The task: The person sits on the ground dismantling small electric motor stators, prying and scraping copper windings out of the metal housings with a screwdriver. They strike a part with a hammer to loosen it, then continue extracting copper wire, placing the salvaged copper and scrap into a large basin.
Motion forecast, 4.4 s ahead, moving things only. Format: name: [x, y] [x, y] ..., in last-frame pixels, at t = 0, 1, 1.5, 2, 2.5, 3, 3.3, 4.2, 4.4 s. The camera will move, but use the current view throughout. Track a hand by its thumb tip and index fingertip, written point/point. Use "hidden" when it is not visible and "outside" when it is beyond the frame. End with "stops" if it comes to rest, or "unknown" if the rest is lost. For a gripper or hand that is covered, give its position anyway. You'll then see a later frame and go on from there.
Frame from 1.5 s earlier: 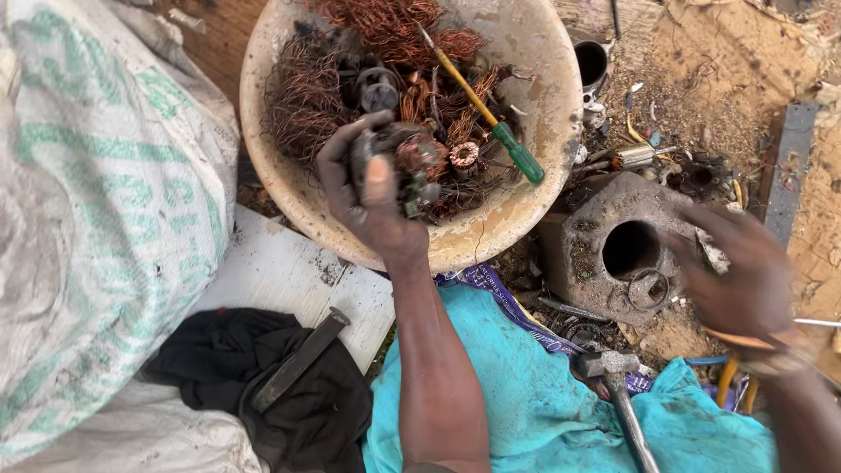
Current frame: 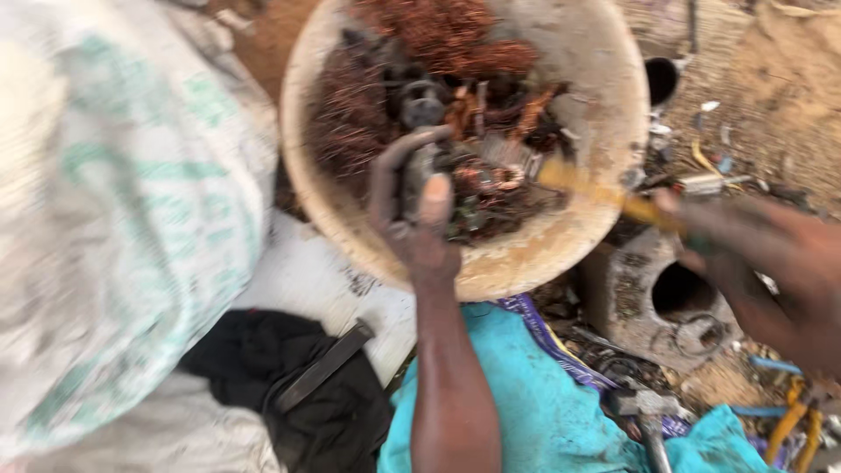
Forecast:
yellow-shafted screwdriver with green handle: [631, 206] [698, 193] [659, 193] [551, 246] [513, 260] [570, 214] [607, 223] [583, 268] [561, 272]
small grey metal motor housing with copper windings: [440, 184] [461, 175] [479, 167] [469, 166] [449, 171] [455, 174] [442, 177] [463, 171] [472, 173]
left hand: [437, 179]/[425, 145] [480, 166]/[464, 131] [495, 158]/[486, 128] [487, 152]/[449, 130] [466, 151]/[430, 135] [472, 169]/[453, 132] [455, 164]/[437, 130] [455, 157]/[456, 137] [463, 159]/[458, 133]
right hand: [704, 258]/[682, 201] [759, 220]/[787, 246] [729, 212]/[724, 189] [607, 277]/[605, 240] [557, 309]/[547, 258] [608, 233]/[611, 210] [649, 246]/[654, 215] [651, 304]/[652, 273] [625, 306]/[627, 273]

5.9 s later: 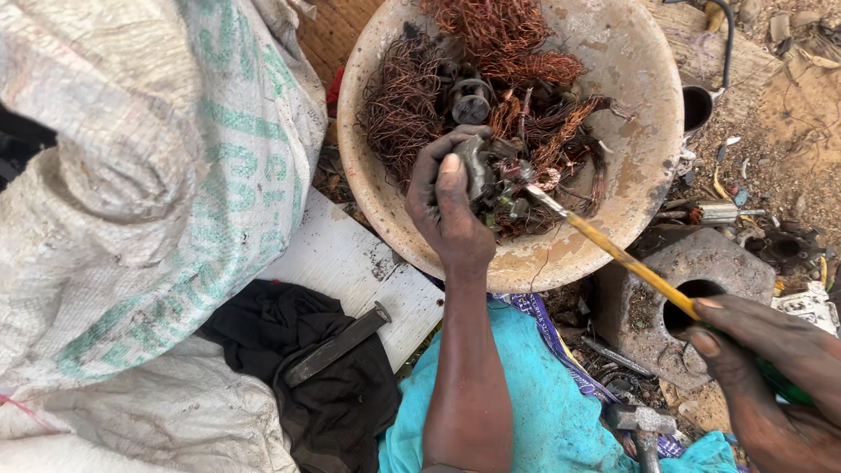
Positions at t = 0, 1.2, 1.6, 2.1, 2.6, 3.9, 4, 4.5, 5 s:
yellow-shafted screwdriver with green handle: [650, 279] [586, 173] [622, 135] [641, 131] [636, 163] [649, 126] [630, 137] [607, 141] [652, 141]
small grey metal motor housing with copper windings: [481, 176] [500, 184] [520, 190] [533, 192] [509, 180] [511, 189] [517, 187] [536, 186] [534, 192]
left hand: [446, 168]/[470, 142] [462, 162]/[489, 148] [481, 166]/[511, 152] [519, 164]/[540, 155] [496, 162]/[496, 139] [475, 173]/[500, 156] [493, 168]/[512, 152] [526, 167]/[530, 147] [512, 176]/[529, 156]
right hand: [703, 340]/[710, 317] [584, 246]/[595, 221] [569, 213]/[568, 194] [587, 198]/[597, 181] [592, 203]/[606, 191] [603, 192]/[615, 176] [598, 200]/[612, 176] [581, 204]/[604, 189] [618, 218]/[641, 198]

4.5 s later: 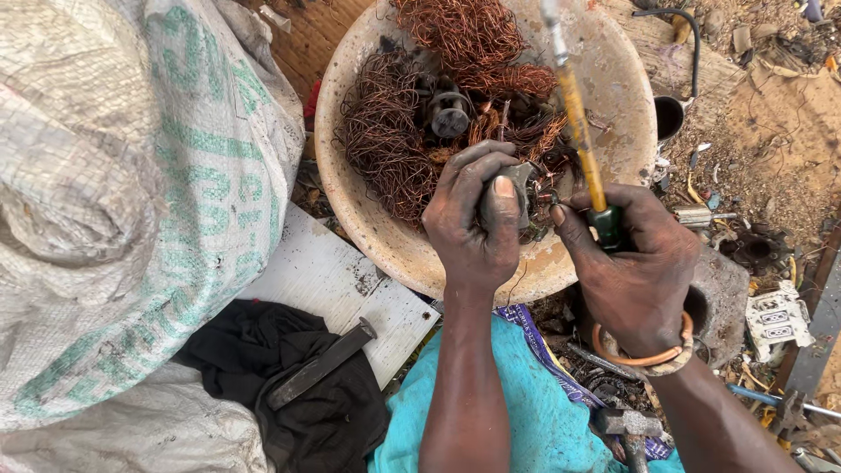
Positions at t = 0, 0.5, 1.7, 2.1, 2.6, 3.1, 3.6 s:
yellow-shafted screwdriver with green handle: [585, 151] [628, 151] [697, 292] [677, 279] [658, 250] [649, 256] [673, 226]
small grey metal motor housing with copper windings: [518, 197] [516, 204] [500, 229] [499, 219] [504, 212] [537, 217] [529, 219]
left hand: [507, 179]/[510, 159] [493, 189]/[509, 168] [475, 219]/[510, 204] [469, 203]/[501, 186] [481, 189]/[510, 180] [528, 191]/[539, 174] [521, 192]/[532, 173]
right hand: [562, 213]/[584, 198] [598, 227]/[619, 207] [752, 324]/[745, 301] [730, 328]/[714, 289] [726, 266]/[730, 293] [601, 250]/[606, 222] [549, 255]/[580, 238]

